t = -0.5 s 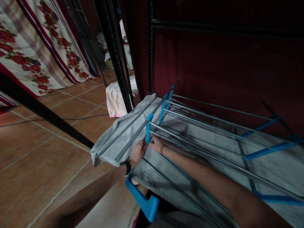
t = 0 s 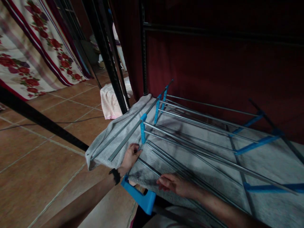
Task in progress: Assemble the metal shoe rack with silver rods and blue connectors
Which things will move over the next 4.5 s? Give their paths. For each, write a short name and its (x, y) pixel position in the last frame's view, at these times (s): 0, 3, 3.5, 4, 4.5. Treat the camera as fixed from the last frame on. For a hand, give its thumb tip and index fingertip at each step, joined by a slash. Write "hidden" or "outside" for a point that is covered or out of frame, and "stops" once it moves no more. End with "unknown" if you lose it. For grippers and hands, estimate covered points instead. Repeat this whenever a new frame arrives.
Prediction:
metal shoe rack with blue connectors: (199, 138) hidden hidden (197, 145) (195, 146)
thick silver metal rod: hidden hidden hidden (177, 213) (192, 227)

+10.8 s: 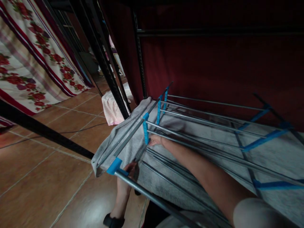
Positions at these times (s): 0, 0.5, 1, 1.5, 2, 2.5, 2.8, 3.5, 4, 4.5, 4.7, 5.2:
metal shoe rack with blue connectors: (202, 139) (200, 140) (207, 144) (208, 145) (204, 143) (202, 142) stops
thick silver metal rod: (178, 215) (178, 215) (187, 210) (185, 209) (178, 204) (176, 203) (176, 203) (171, 207) (176, 202) (179, 201) (182, 203) (184, 201)
left hand: (135, 167)/(135, 165) (136, 166)/(134, 162) (139, 164)/(137, 162) (116, 175)/(110, 156) (126, 164)/(122, 152) (122, 161)/(121, 151) (121, 160)/(120, 151) (119, 161)/(118, 153) (122, 155)/(121, 150) (125, 152)/(123, 148) (125, 152)/(120, 146) (121, 153)/(125, 147)

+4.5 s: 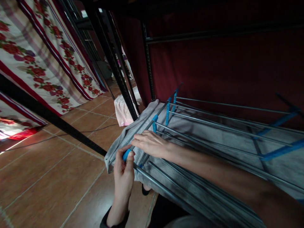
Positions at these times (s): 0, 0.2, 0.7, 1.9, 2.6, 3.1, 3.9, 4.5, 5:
metal shoe rack with blue connectors: (207, 144) (208, 144) (209, 144) (215, 150) (222, 146) (228, 144) (256, 155) stops
thick silver metal rod: (185, 205) (189, 208) (190, 207) (204, 213) (208, 211) (211, 209) (235, 222) (234, 221) (230, 215)
left hand: (134, 151)/(132, 147) (134, 151)/(129, 145) (130, 152)/(134, 147) (131, 149)/(128, 141) unknown
right hand: (137, 145)/(134, 147) (143, 141)/(133, 142) (144, 134)/(144, 135) (173, 131)/(160, 127) outside outside unknown

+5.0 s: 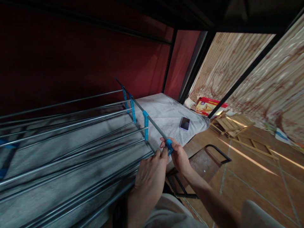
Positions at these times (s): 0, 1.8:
metal shoe rack with blue connectors: (85, 144) (81, 151)
thick silver metal rod: (109, 203) (99, 213)
left hand: (161, 159)/(165, 154) (149, 169)/(155, 165)
right hand: (171, 144)/(163, 144) (164, 151)/(161, 159)

